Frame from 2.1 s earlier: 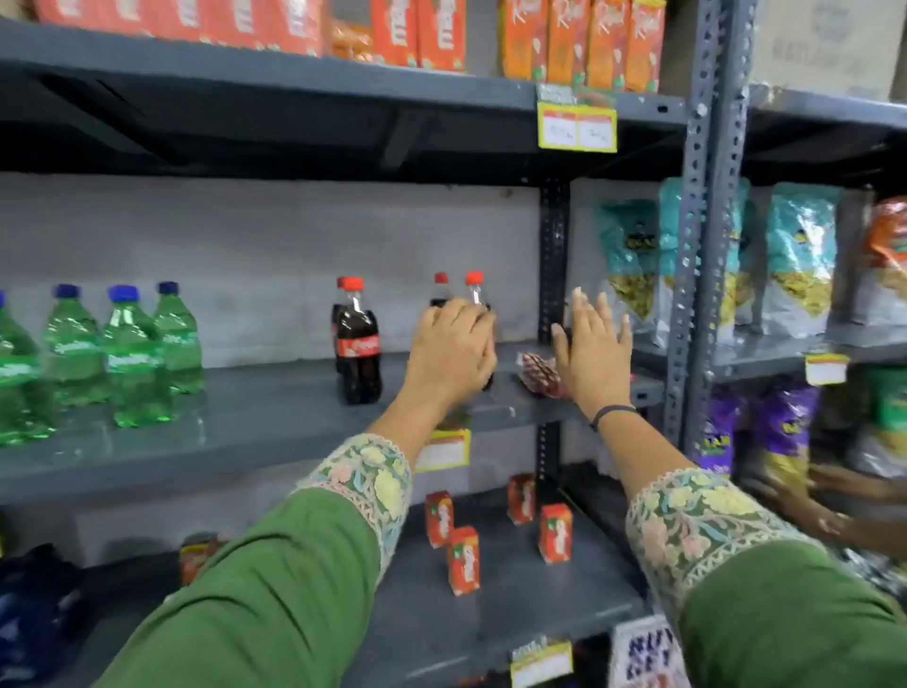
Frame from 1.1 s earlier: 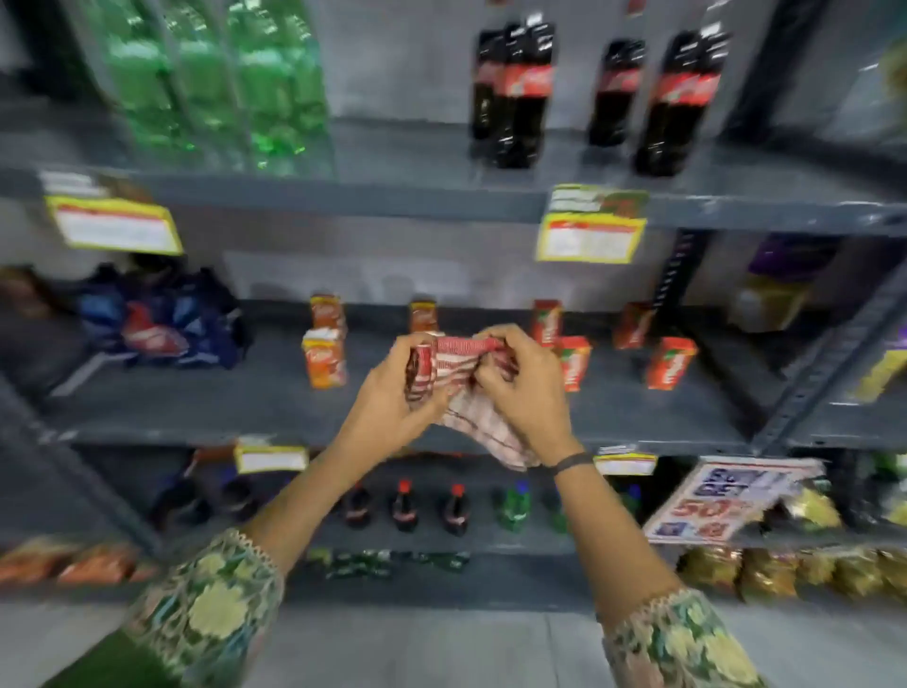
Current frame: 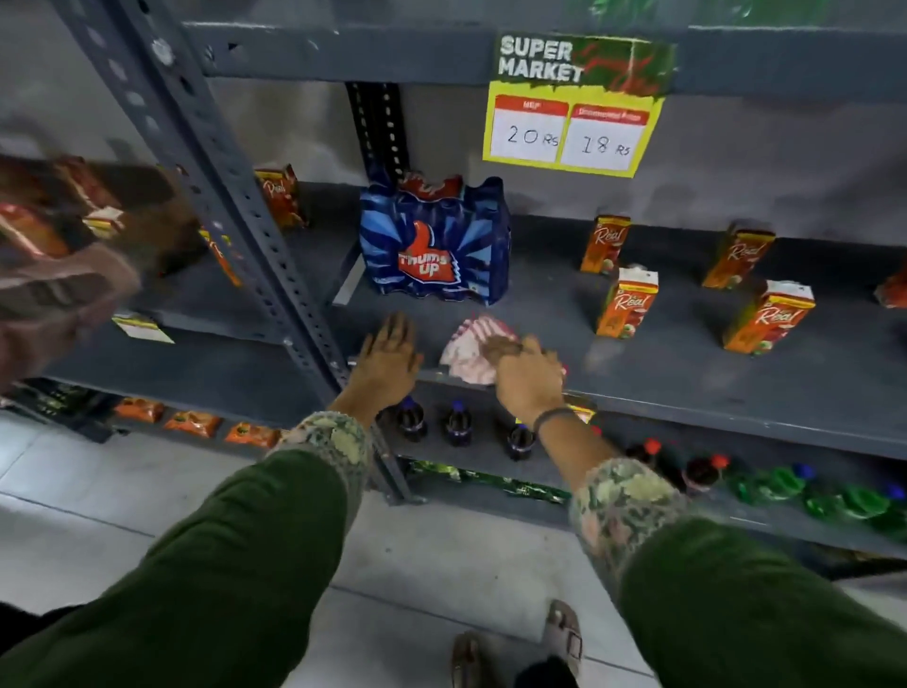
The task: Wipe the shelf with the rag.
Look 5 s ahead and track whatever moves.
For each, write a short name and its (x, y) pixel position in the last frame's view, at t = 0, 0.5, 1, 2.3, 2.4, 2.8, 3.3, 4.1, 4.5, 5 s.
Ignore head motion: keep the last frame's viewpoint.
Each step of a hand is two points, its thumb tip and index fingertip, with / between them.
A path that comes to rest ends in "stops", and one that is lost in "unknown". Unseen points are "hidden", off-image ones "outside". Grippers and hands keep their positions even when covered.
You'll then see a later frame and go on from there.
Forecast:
red and white striped rag: (479, 350) (474, 352) (568, 363) (712, 378) (671, 373) (682, 378) (697, 422) outside (889, 391) (900, 405)
left hand: (415, 354)/(406, 323) (410, 360)/(408, 329) (418, 358)/(409, 327) (569, 371)/(540, 338) (569, 371)/(539, 338) (571, 371)/(544, 337) (625, 381)/(607, 345) (745, 392)/(710, 358) (743, 381)/(710, 363) (753, 382)/(720, 365)
right hand: (510, 372)/(484, 344) (500, 373)/(464, 341) (594, 387)/(578, 360) (757, 405)/(720, 365) (716, 392)/(673, 357) (731, 394)/(686, 358) (756, 437)/(700, 401) outside outside/(895, 390) outside/(903, 395)

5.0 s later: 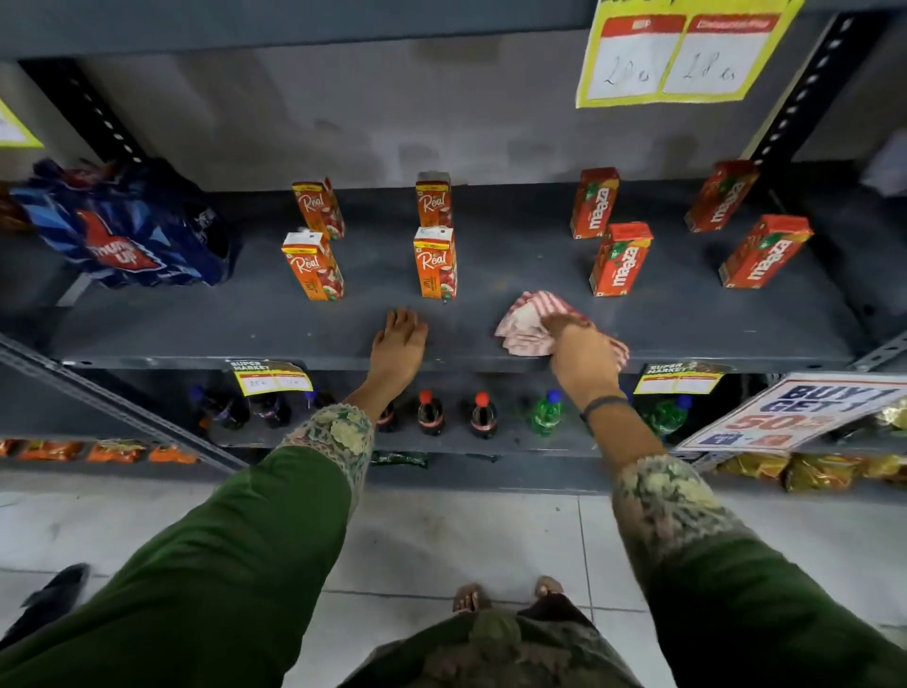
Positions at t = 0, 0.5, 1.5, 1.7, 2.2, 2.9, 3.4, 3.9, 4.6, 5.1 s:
red and white striped rag: (543, 326) (738, 315) (799, 303) (773, 323) (846, 177) (758, 314) (709, 340) (659, 254) (717, 305) (708, 311)
left hand: (421, 325)/(413, 314) (545, 331)/(525, 303) (597, 340)/(568, 307) (604, 338)/(571, 309) (603, 337)/(568, 308) (603, 338)/(569, 309) (591, 330)/(556, 299) (566, 335)/(532, 306) (561, 339)/(529, 308) (473, 346)/(446, 315)
right hand: (576, 347)/(553, 317) (768, 357)/(758, 321) (849, 334)/(826, 311) (809, 342)/(778, 338) (890, 194)/(870, 185) (753, 335)/(760, 312) (747, 347)/(727, 338) (673, 261)/(662, 252) (731, 329)/(714, 301) (723, 345)/(710, 302)

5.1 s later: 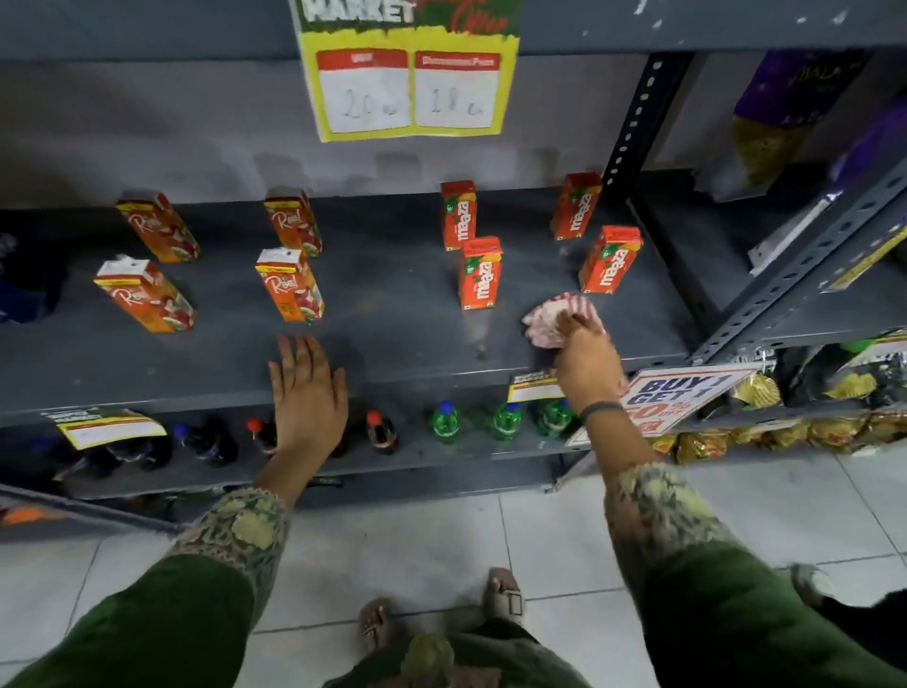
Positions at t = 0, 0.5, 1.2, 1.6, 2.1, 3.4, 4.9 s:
red and white striped rag: (561, 321) (523, 351) (531, 278) (530, 295) (512, 327) (348, 240) (376, 365)
left hand: (335, 371)/(306, 341) (323, 377)/(290, 345) (338, 380)/(304, 347) (337, 381)/(305, 346) (336, 381)/(303, 347) (278, 371)/(245, 334) (279, 371)/(248, 336)
right hand: (574, 353)/(564, 311) (531, 362)/(544, 337) (515, 296)/(510, 281) (526, 317)/(514, 290) (502, 349)/(499, 323) (342, 214)/(351, 207) (393, 374)/(355, 355)

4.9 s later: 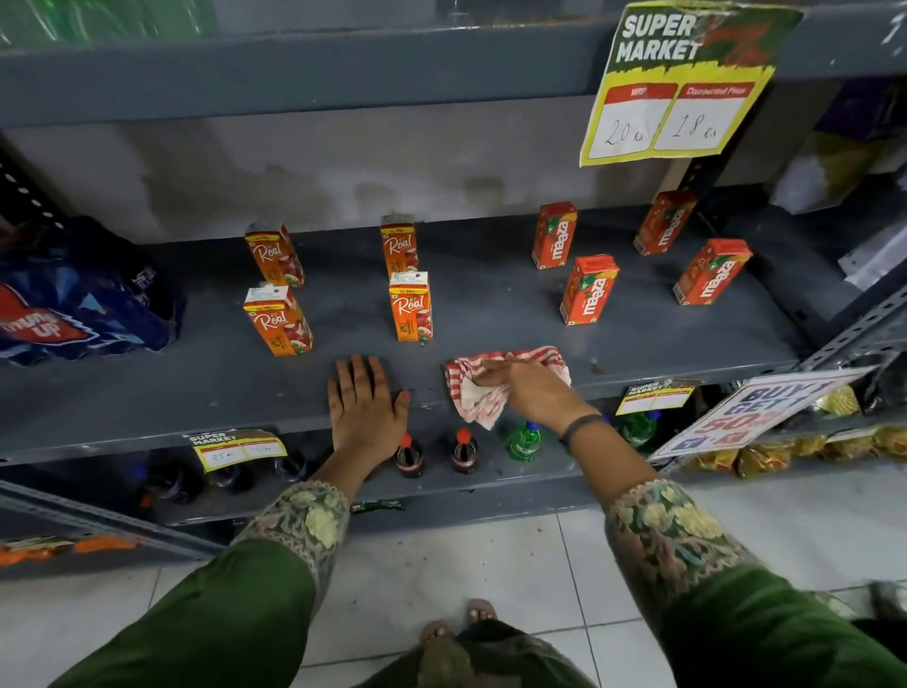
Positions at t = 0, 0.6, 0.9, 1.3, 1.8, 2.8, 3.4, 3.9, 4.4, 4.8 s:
red and white striped rag: (496, 380) (486, 347) (427, 376) (383, 377) (443, 393) (428, 358) (411, 378) (305, 208) (330, 260) (333, 264)
left hand: (403, 389)/(369, 356) (388, 396)/(364, 365) (307, 401)/(286, 371) (264, 401)/(255, 370) (405, 326)/(382, 264) (418, 313)/(403, 273) (308, 359)/(313, 347) (220, 397)/(193, 363) (204, 393)/(192, 361) (217, 397)/(196, 363)
right hand: (516, 389)/(472, 372) (503, 359)/(495, 348) (448, 402)/(443, 384) (419, 402)/(394, 358) (473, 413)/(453, 377) (430, 372)/(411, 337) (423, 415)/(412, 381) (315, 196)/(322, 176) (318, 284)/(336, 245) (328, 291)/(331, 262)

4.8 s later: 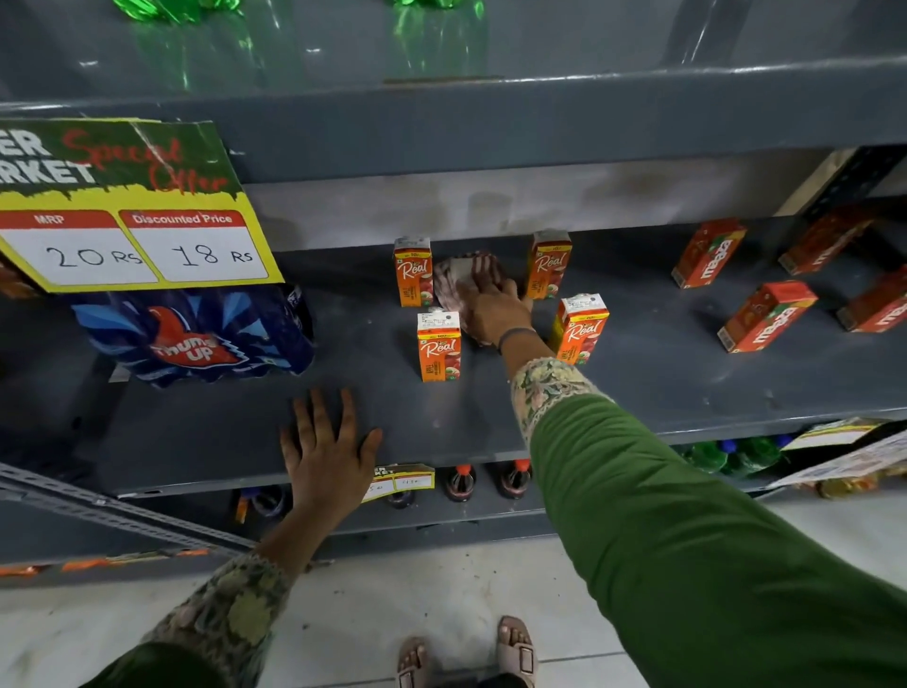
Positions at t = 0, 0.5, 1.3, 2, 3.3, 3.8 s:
red and white striped rag: (468, 281) (482, 314) (496, 407) (391, 459) (385, 413) (332, 394)
left hand: (373, 428)/(341, 389) (373, 427)/(340, 388) (372, 427)/(342, 390) (340, 431)/(313, 390) (272, 437)/(246, 399) (256, 426)/(224, 392)
right hand: (465, 310)/(462, 277) (483, 349)/(466, 325) (488, 437)/(485, 412) (384, 492)/(387, 453) (366, 454)/(374, 424) (318, 417)/(328, 389)

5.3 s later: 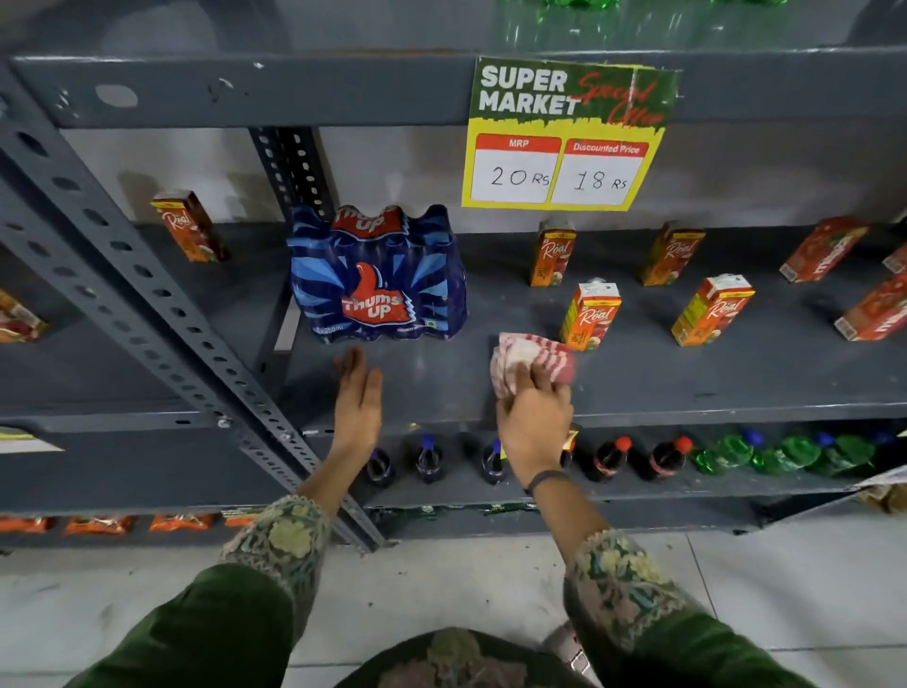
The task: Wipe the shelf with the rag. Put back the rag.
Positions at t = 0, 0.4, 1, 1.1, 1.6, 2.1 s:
red and white striped rag: (529, 363) (439, 352) (500, 365) (436, 384) (476, 461) (738, 451)
left hand: (376, 366)/(356, 348) (320, 359)/(317, 364) (315, 357)/(334, 365) (318, 355)/(335, 363) (419, 381)/(393, 366) (712, 453)/(676, 413)
right hand: (507, 398)/(521, 368) (461, 380)/(453, 343) (477, 397)/(483, 372) (452, 416)/(449, 393) (494, 473)/(473, 452) (851, 375)/(736, 419)

